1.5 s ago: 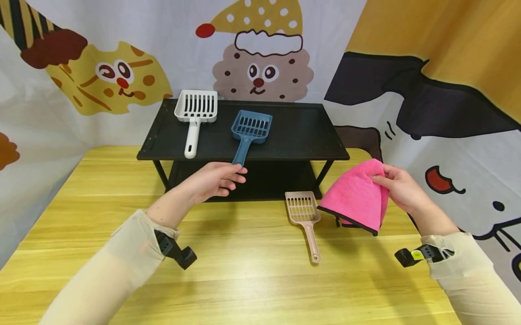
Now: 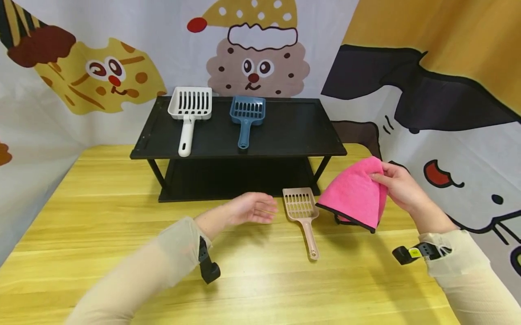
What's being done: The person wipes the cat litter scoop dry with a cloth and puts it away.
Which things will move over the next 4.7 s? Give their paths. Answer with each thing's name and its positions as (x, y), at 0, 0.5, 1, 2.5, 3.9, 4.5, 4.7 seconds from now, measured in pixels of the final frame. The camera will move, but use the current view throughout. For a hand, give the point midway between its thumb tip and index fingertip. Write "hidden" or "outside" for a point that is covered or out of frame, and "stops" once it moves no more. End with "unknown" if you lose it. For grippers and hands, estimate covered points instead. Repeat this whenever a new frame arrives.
pale pink litter scoop: (302, 213) (302, 213) (302, 213) (267, 202) stops
bright pink cloth with black trim: (357, 193) (355, 195) (354, 194) (345, 197) (316, 190) (297, 200) (298, 200)
left hand: (274, 201) (294, 228) (309, 233) (251, 217) (245, 211) (254, 210) (253, 211)
right hand: (370, 172) (368, 173) (368, 173) (351, 173) (318, 171) (272, 208) (274, 209)

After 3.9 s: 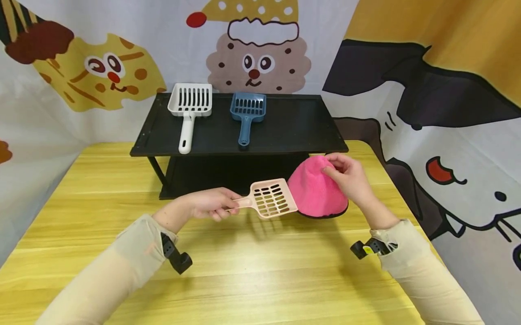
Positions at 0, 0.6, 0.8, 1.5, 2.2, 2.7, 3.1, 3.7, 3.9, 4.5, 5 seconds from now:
pale pink litter scoop: (265, 200) (267, 199) (268, 199) (267, 199) (269, 208) (269, 204) (266, 205) (251, 187) (257, 186) (258, 186) (256, 194)
bright pink cloth with black trim: (317, 188) (298, 197) (299, 198) (300, 199) (301, 196) (296, 198) (303, 212) (297, 217) (283, 225) (285, 217) (305, 205)
left hand: (246, 209) (255, 207) (254, 208) (250, 206) (248, 213) (252, 210) (247, 212) (235, 200) (242, 199) (244, 199) (235, 206)
right hand: (319, 168) (273, 205) (275, 207) (292, 203) (289, 182) (274, 193) (286, 192) (299, 192) (284, 202) (287, 195) (309, 181)

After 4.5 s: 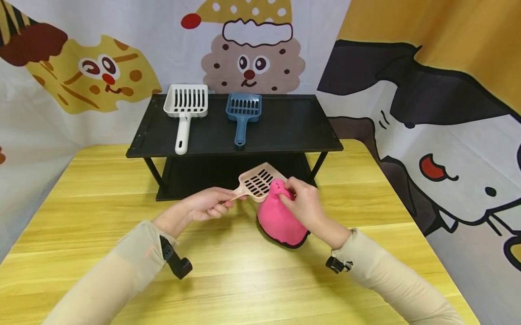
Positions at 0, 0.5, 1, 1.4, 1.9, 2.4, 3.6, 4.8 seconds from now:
pale pink litter scoop: (255, 185) (253, 193) (263, 222) (267, 219) (263, 215) (260, 212) (266, 210) (251, 207)
bright pink cloth with black trim: (282, 216) (302, 203) (292, 194) (273, 196) (285, 200) (295, 203) (273, 206) (295, 203)
left hand: (241, 198) (232, 206) (237, 219) (242, 215) (238, 212) (234, 210) (241, 207) (225, 208)
right hand: (283, 194) (305, 179) (286, 177) (268, 188) (276, 189) (285, 188) (277, 180) (297, 178)

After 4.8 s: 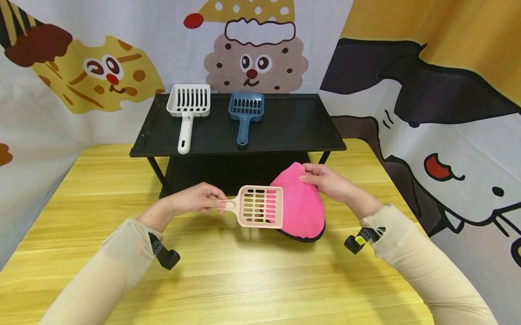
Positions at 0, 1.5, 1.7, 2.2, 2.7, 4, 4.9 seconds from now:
pale pink litter scoop: (253, 207) (294, 147) (292, 140) (289, 135) (290, 134) (291, 116) (292, 113)
bright pink cloth with black trim: (297, 203) (331, 199) (330, 199) (329, 201) (330, 201) (332, 203) hidden
left hand: (228, 208) (276, 159) (279, 152) (278, 150) (275, 161) (301, 152) unknown
right hand: (299, 177) (339, 173) (338, 174) (338, 175) stops

